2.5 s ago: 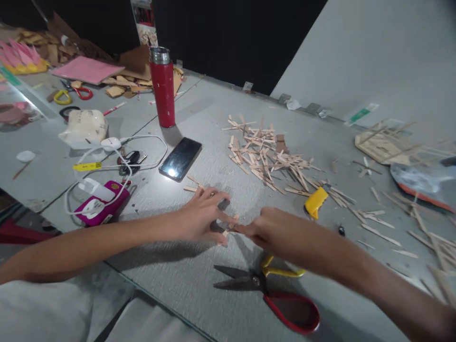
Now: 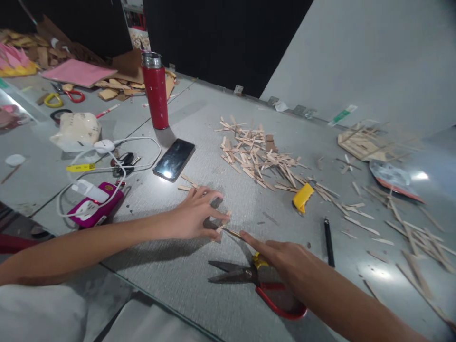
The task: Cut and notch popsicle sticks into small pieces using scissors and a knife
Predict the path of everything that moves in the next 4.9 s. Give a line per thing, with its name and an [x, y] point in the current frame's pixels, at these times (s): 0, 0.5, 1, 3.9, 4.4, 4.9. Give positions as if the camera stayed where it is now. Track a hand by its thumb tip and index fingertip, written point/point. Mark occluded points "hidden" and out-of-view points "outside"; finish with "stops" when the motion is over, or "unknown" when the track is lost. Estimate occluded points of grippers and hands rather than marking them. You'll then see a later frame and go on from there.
thin wooden popsicle stick: [232, 233] [230, 229] [228, 232] [227, 221] [232, 227] [228, 223]
right hand: [274, 267]/[236, 238] [264, 251]/[235, 234] [268, 257]/[233, 231] [245, 236]/[242, 239] [257, 238]/[246, 238] unknown

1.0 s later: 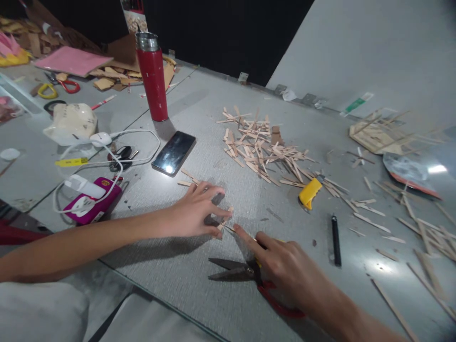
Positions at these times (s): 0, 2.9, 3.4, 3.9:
thin wooden popsicle stick: [230, 229] [229, 218] [234, 223] [230, 220]
right hand: [272, 255]/[235, 228] [248, 233]/[244, 236] [260, 235]/[249, 234] unknown

